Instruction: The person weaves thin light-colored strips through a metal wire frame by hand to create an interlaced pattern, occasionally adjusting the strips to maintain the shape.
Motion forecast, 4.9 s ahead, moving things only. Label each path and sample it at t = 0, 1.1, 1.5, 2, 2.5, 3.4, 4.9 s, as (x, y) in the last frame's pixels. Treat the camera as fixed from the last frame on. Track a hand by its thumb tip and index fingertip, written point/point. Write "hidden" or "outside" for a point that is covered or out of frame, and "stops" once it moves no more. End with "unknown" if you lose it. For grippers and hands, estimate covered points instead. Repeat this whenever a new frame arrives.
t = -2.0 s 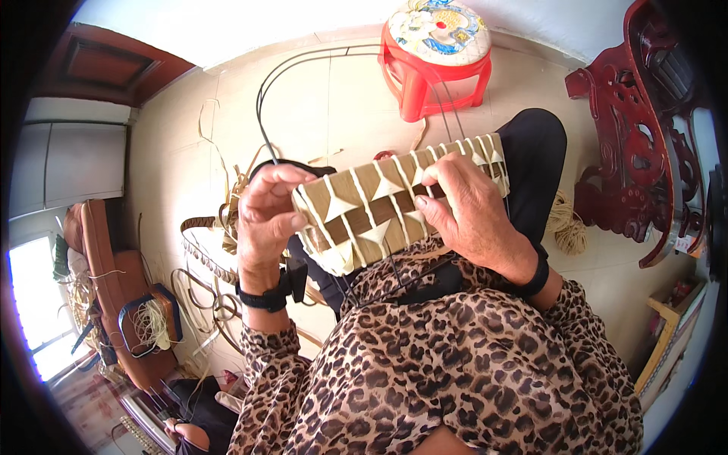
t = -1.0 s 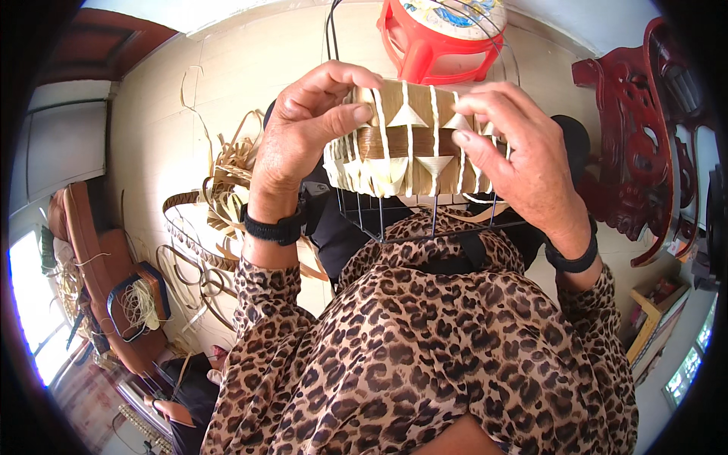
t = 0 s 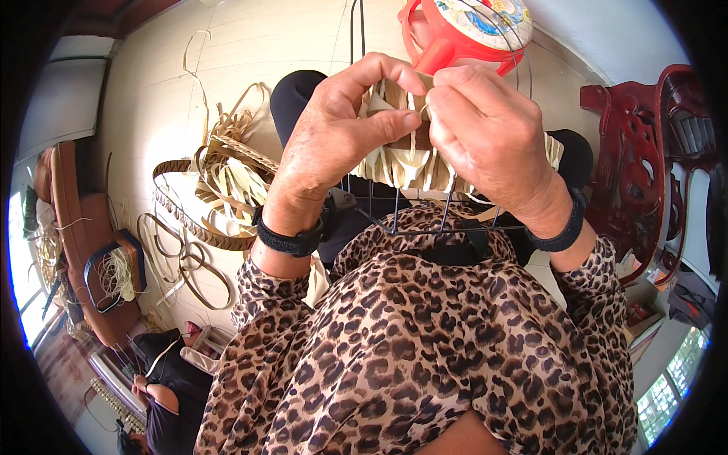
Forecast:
woven wire-frame basket: (438, 150) (440, 133) (421, 140) (435, 142) (436, 140) (409, 138) (406, 140)
left hand: (428, 106)/(429, 81) (394, 135)/(404, 125) (363, 137)/(370, 131) (360, 147)/(360, 140) (364, 140)/(368, 136) (354, 131)/(361, 133) (356, 126)/(351, 134)
right hand: (442, 97)/(445, 91) (434, 90)/(433, 82) (406, 90)/(408, 82) (406, 89)/(400, 81) (401, 85)/(403, 79) (400, 109)/(397, 106) (383, 112)/(385, 108)

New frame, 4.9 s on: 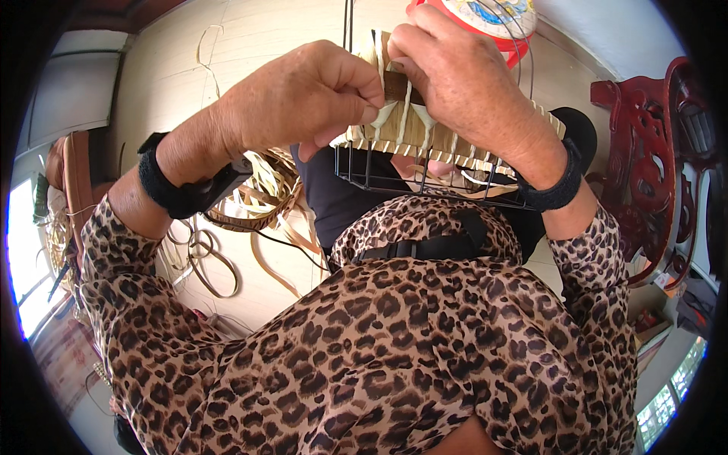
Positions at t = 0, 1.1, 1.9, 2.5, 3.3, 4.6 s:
woven wire-frame basket: (435, 121) (424, 131) (425, 133) (413, 133) (420, 128) (392, 111)
left hand: (377, 102)/(371, 111) (390, 135)/(362, 107) (384, 129)/(396, 121) (384, 153)/(396, 137) (392, 130)/(395, 116) (422, 121)/(409, 91)
right hand: (409, 89)/(411, 84) (417, 61)/(417, 54) (439, 72)/(439, 67) (449, 77)/(449, 73) (430, 62)/(432, 57) (426, 71)/(439, 90)

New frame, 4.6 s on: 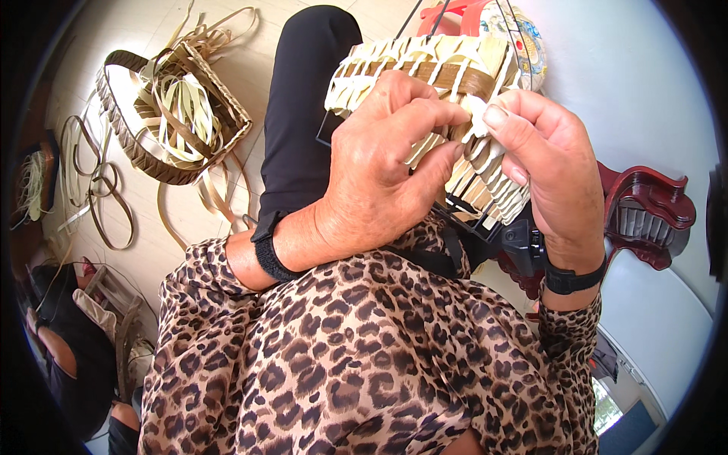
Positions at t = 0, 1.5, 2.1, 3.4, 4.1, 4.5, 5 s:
woven wire-frame basket: (438, 114) (461, 94) (461, 90) (467, 114) (482, 126) stops
left hand: (458, 136)/(467, 105) (473, 114)/(471, 114) (468, 111)/(479, 116) (461, 124)/(467, 94) (462, 115)/(460, 88) (458, 106)/(453, 83) (457, 108)/(452, 100)
right hand: (495, 99)/(491, 119) (501, 88)/(493, 117) (498, 81)/(490, 108) (521, 77)/(532, 67) (510, 75)/(517, 68) (517, 75)/(523, 66) (521, 65)/(529, 64)

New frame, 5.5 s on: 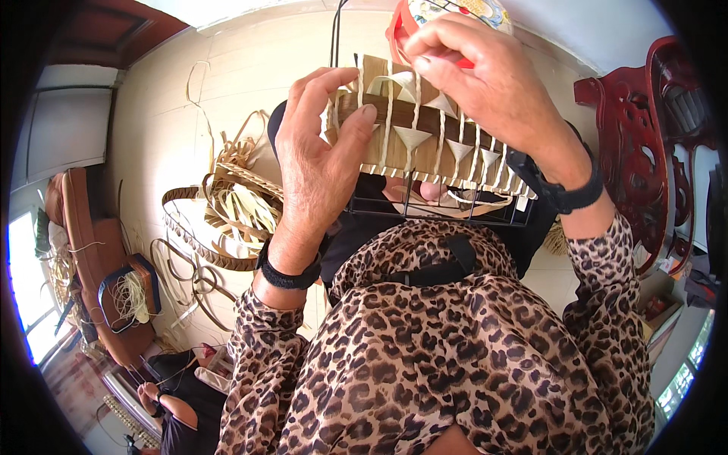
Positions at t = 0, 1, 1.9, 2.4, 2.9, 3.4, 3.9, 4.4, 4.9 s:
woven wire-frame basket: (427, 134) (442, 148) (440, 161) (449, 151) (447, 153) (457, 173) (439, 170) (436, 170) (434, 165)
left hand: (371, 102)/(360, 62) (375, 112)/(395, 92) (354, 121)/(353, 68) (386, 120)/(401, 71) (391, 117)/(408, 93) (415, 128)/(423, 121) (386, 118)/(384, 119) (384, 107)/(402, 119) (397, 97)/(403, 81)
right hand: (429, 52)/(427, 45) (523, 101)/(522, 91) (520, 165)/(519, 153) (422, 154)/(431, 142) (436, 172)/(431, 165) (442, 190)/(438, 189) (403, 181)/(410, 177) (397, 190)/(402, 185) (534, 161)/(545, 148)

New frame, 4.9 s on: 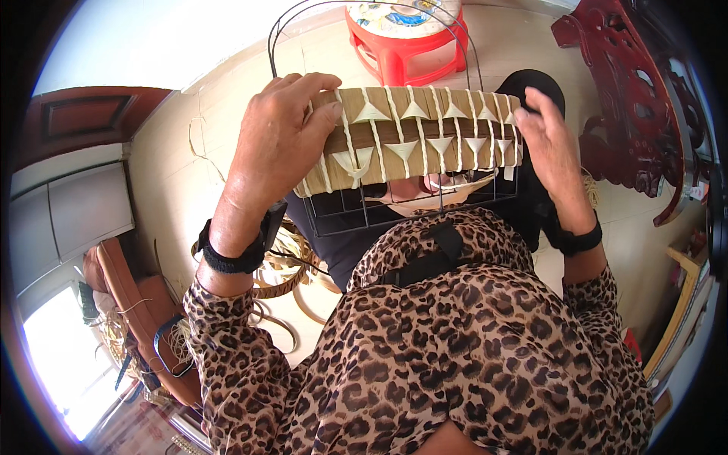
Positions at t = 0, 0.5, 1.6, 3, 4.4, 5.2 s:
woven wire-frame basket: (409, 139) (399, 133) (391, 125) (384, 133) (387, 129) (401, 126)
left hand: (338, 87)/(341, 69) (300, 88)/(316, 82) (256, 131)/(260, 124) (296, 121)/(300, 105) (346, 159)/(340, 147) (354, 136)/(346, 131)
right hand: (523, 100)/(534, 82) (547, 93)/(546, 76) (498, 155)/(494, 141) (348, 153)/(348, 139) (368, 81)/(362, 75) (341, 80)/(344, 73)

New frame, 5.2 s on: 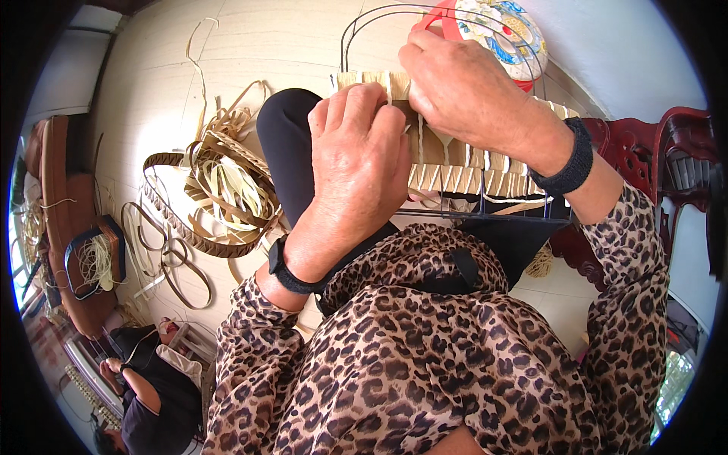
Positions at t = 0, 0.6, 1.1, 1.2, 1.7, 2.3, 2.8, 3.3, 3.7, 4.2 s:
left hand: (405, 127)/(405, 119) (401, 120)/(400, 106) (402, 119)/(401, 107) (404, 120)/(404, 106) (404, 115)/(412, 87) (416, 83)/(416, 81) (429, 85)/(436, 77) (391, 105)/(387, 98) (396, 109)/(384, 103) (384, 113)/(381, 104)
right hand: (420, 70)/(425, 65) (414, 66)/(413, 64) (451, 115)/(457, 107) (447, 122)/(452, 112) (461, 127)/(460, 122) (453, 134)/(446, 127) (440, 130)/(441, 122) (447, 134)/(444, 124) (440, 124)/(439, 116) (444, 120)/(443, 115)

